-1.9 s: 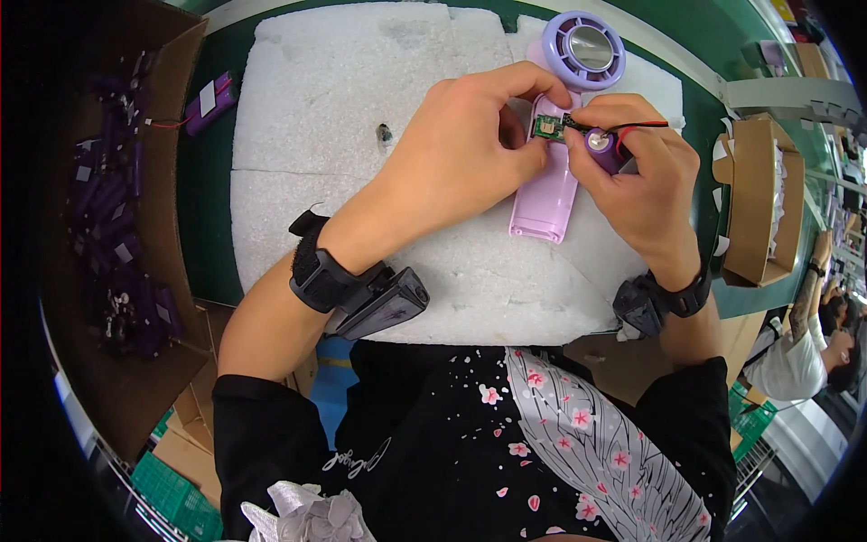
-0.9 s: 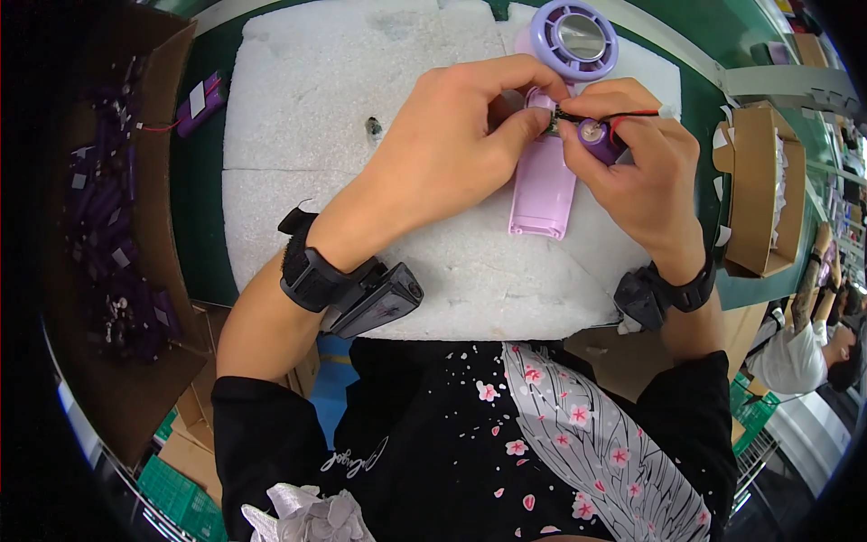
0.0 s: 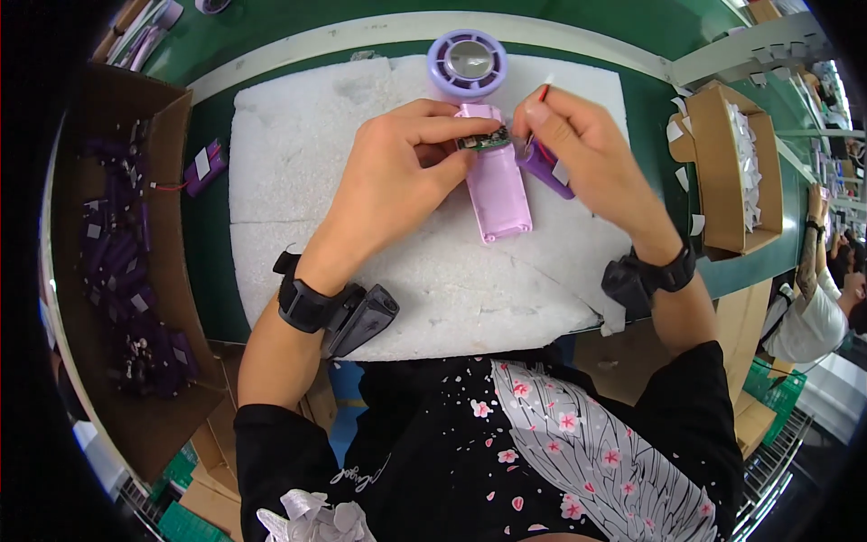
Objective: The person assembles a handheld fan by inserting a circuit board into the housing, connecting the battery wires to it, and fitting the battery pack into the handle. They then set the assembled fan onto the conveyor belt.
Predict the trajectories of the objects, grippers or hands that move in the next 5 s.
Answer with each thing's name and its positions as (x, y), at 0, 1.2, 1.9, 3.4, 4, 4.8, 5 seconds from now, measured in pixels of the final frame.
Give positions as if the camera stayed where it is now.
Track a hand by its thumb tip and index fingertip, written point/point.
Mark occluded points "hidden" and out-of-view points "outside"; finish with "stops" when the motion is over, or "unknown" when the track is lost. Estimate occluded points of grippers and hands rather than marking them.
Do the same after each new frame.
lilac handheld fan housing: (484, 133) (472, 126) (475, 126) (483, 142) (480, 135) (455, 123) (449, 123)
small green circuit board: (484, 140) (475, 138) (480, 140) (486, 155) (484, 143) (451, 133) (445, 135)
purple battery pack: (547, 169) (520, 169) (523, 172) (537, 183) (536, 167) (512, 159) (505, 159)
left hand: (468, 155)/(491, 121) (461, 158)/(482, 116) (463, 162)/(485, 118) (465, 173)/(488, 138) (459, 160)/(486, 125) (436, 154)/(459, 120) (430, 155)/(453, 123)
right hand: (525, 114)/(519, 139) (492, 167)/(494, 164) (496, 170)/(498, 168) (495, 165)/(498, 131) (503, 162)/(491, 119) (541, 177)/(543, 169) (531, 181)/(536, 173)

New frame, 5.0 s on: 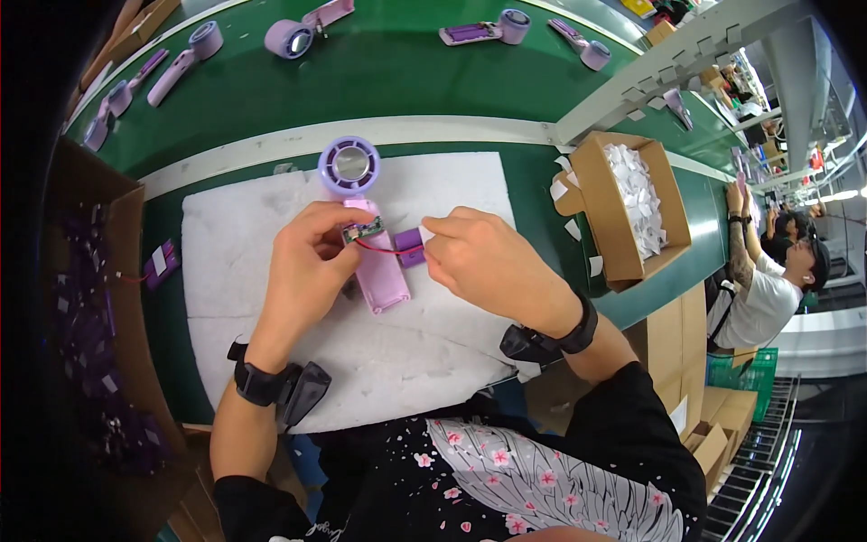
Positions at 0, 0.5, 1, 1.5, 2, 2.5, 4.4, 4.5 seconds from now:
lilac handheld fan housing: (364, 220) (388, 212) (389, 209) (382, 207) (381, 204) (376, 209) (386, 211) (387, 210)
small green circuit board: (362, 230) (386, 218) (387, 215) (379, 213) (379, 211) (378, 215) (390, 219) (391, 219)
purple battery pack: (415, 245) (432, 237) (432, 235) (441, 228) (441, 225) (442, 275) (409, 258) (409, 258)
left hand: (351, 250)/(368, 219) (373, 237)/(388, 206) (376, 235)/(394, 204) (369, 232)/(383, 200) (371, 228)/(384, 197) (371, 233)/(380, 199) (379, 229)/(393, 199) (382, 231)/(393, 199)
right hand: (440, 260)/(444, 253) (452, 242)/(453, 234) (458, 239)/(458, 234) (511, 198)/(511, 184) (443, 237)/(439, 208) (451, 298)/(405, 227) (435, 291)/(411, 249) (436, 290)/(413, 248)

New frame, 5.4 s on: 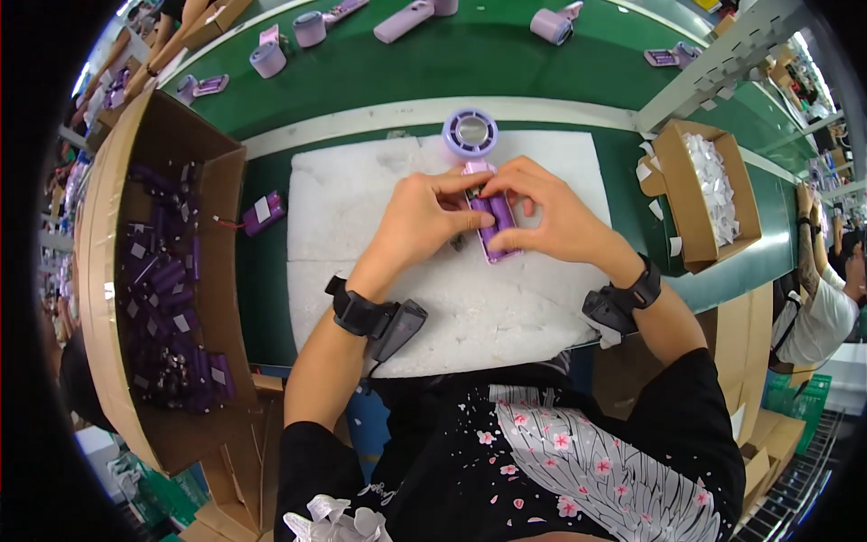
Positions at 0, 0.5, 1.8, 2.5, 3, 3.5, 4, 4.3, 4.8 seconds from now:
lilac handheld fan housing: (481, 183) (496, 190) (541, 24) (541, 24) hidden hidden hidden hidden hidden
purple battery pack: (493, 222) (509, 239) (539, 27) hidden hidden hidden hidden hidden hidden
lilac handheld fan housing: (555, 23) (555, 23) (609, 15) (496, 192) (491, 191) (490, 186) (501, 191) stops
purple battery pack: (263, 213) (263, 213) (263, 213) (269, 177) (274, 151) (553, 179) (536, 216) (532, 222) (527, 226)
left hand: (488, 221)/(489, 178) (491, 227)/(499, 186) (493, 167)/(492, 145) (271, 198)/(280, 160) (293, 179)/(295, 122) (479, 222)/(473, 182) (466, 220)/(475, 202) (466, 219)/(481, 200) (476, 222)/(493, 203)
right hand: (495, 243)/(491, 199) (508, 246)/(504, 213) (625, 3)/outside (491, 169)/(500, 125) (497, 171)/(487, 143) (520, 162)/(520, 132) (501, 212)/(523, 205) (501, 218)/(521, 215) (509, 221)/(516, 213)

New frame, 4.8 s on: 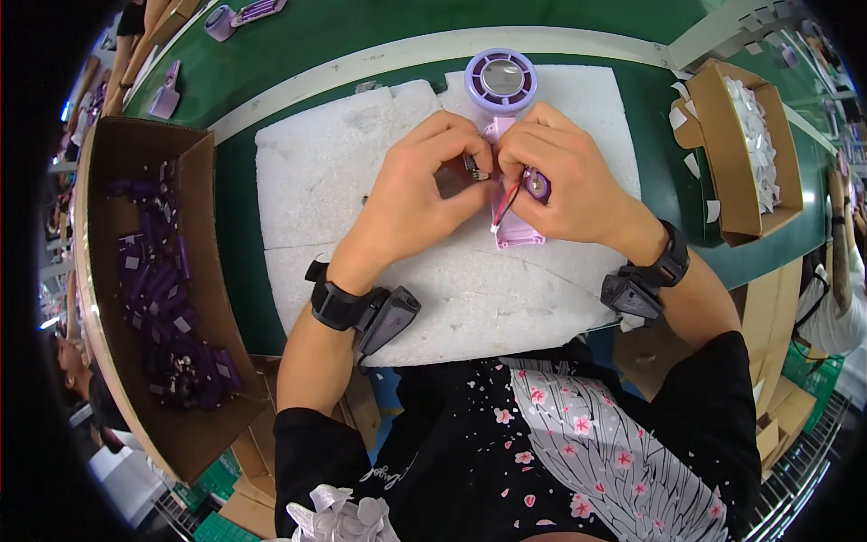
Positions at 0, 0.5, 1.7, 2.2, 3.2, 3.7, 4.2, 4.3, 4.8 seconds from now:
small green circuit board: (474, 167) (467, 154) (471, 153) (480, 138) (466, 146) (466, 148) (465, 147) (467, 145) (488, 146)
purple battery pack: (536, 184) (545, 155) (549, 162) (548, 164) (545, 168) (543, 170) (542, 169) (542, 171) (539, 160)
left hand: (475, 183)/(494, 161) (474, 174)/(482, 145) (462, 166)/(483, 137) (481, 155)/(488, 143) (464, 173)/(474, 130) (466, 179)/(467, 144) (469, 177)/(471, 143) (470, 175)/(472, 139) (470, 173)/(494, 120)
right hand: (514, 180)/(522, 172) (517, 156)/(520, 142) (502, 163)/(515, 155) (507, 170)/(516, 165) (506, 171)/(509, 161) (506, 172)/(514, 167) (506, 168)/(516, 164) (505, 169)/(516, 166) (504, 161)/(506, 130)

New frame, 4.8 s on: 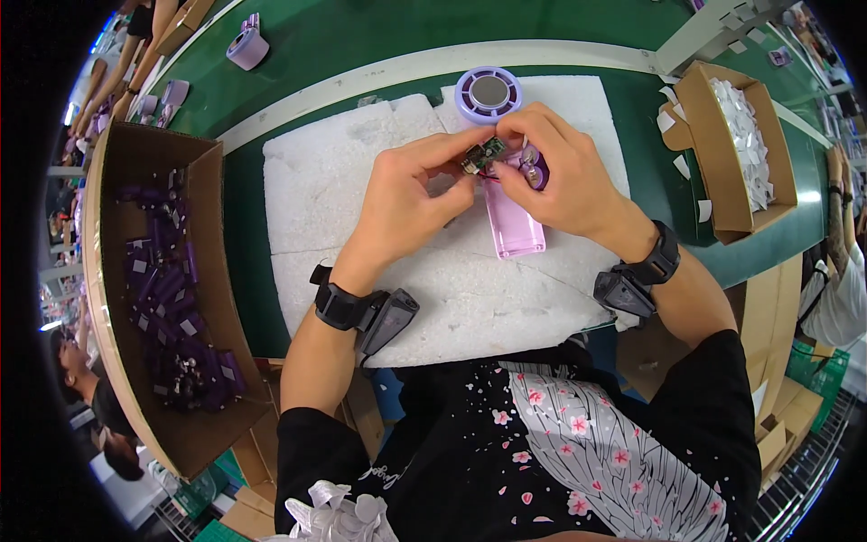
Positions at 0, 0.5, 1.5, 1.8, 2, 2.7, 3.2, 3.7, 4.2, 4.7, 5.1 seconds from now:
small green circuit board: (482, 154) (497, 154) (501, 153) (505, 155) (507, 164) (516, 169) (518, 161) (518, 177) (516, 171) stops
purple battery pack: (532, 167) (537, 161) (539, 160) (550, 153) (554, 160) (555, 176) (562, 171) (560, 184) (566, 182) (561, 182) (559, 166)
left hand: (466, 181)/(488, 129) (471, 172)/(482, 144) (473, 170)/(484, 146) (495, 188)/(496, 150) (500, 188)/(499, 148) (503, 193)/(507, 152) (505, 198)/(519, 142) (506, 202)/(522, 148) (507, 202)/(523, 144) (508, 199)/(526, 144) (489, 171)/(521, 136)
right hand: (498, 169)/(499, 139) (502, 169)/(506, 134) (500, 166)/(496, 138) (516, 161)/(513, 140) (520, 166)/(516, 146) (526, 175)/(521, 156) (533, 168)/(524, 151) (537, 179)/(522, 164) (531, 174)/(523, 156) stops

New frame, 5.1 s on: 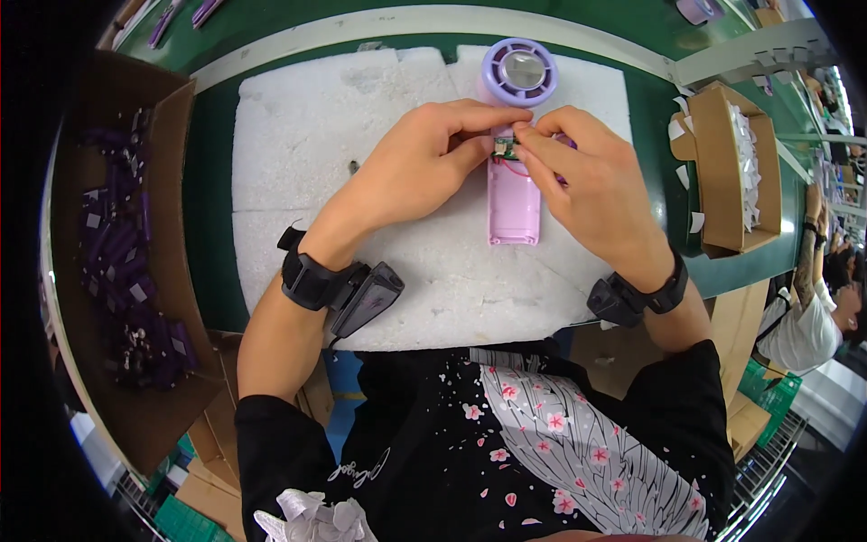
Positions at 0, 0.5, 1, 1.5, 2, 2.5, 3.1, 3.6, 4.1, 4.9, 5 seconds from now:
lilac handheld fan housing: (516, 140) (508, 139) (496, 140) (465, 126) (453, 133) (456, 128) (461, 129) (467, 115) (482, 109) (494, 111) (493, 110)
small green circuit board: (507, 148) (508, 146) (492, 149) (459, 134) (447, 147) (448, 142) (454, 140) (462, 118) (483, 111) (497, 114) (496, 114)
purple battery pack: (564, 152) (559, 156) (543, 160) (536, 164) (536, 164) (536, 164) (536, 164) (536, 164) (536, 159) (540, 150) (541, 148)
lilac handheld fan housing: hidden hidden (708, 7) (708, 7) (708, 7) (708, 7) (781, 97) (718, 147) (666, 145) stops
left hand: (484, 145)/(523, 114) (478, 147)/(512, 123) (463, 143)/(498, 129) (439, 148)/(478, 120) (419, 163)/(452, 135) (421, 162)/(451, 134) (435, 160)/(468, 131) (444, 134)/(472, 107) (463, 129)/(490, 103) (481, 129)/(505, 97) (481, 129)/(505, 97)
right hand: (526, 154)/(520, 134) (520, 143)/(526, 123) (511, 177)/(517, 149) (833, 135)/(836, 119) (725, 39)/(727, 26) (725, 41)/(726, 24) (780, 78)/(779, 61) (737, 182)/(738, 130) (544, 166)/(540, 117) (568, 155)/(572, 142) (567, 154)/(572, 142)

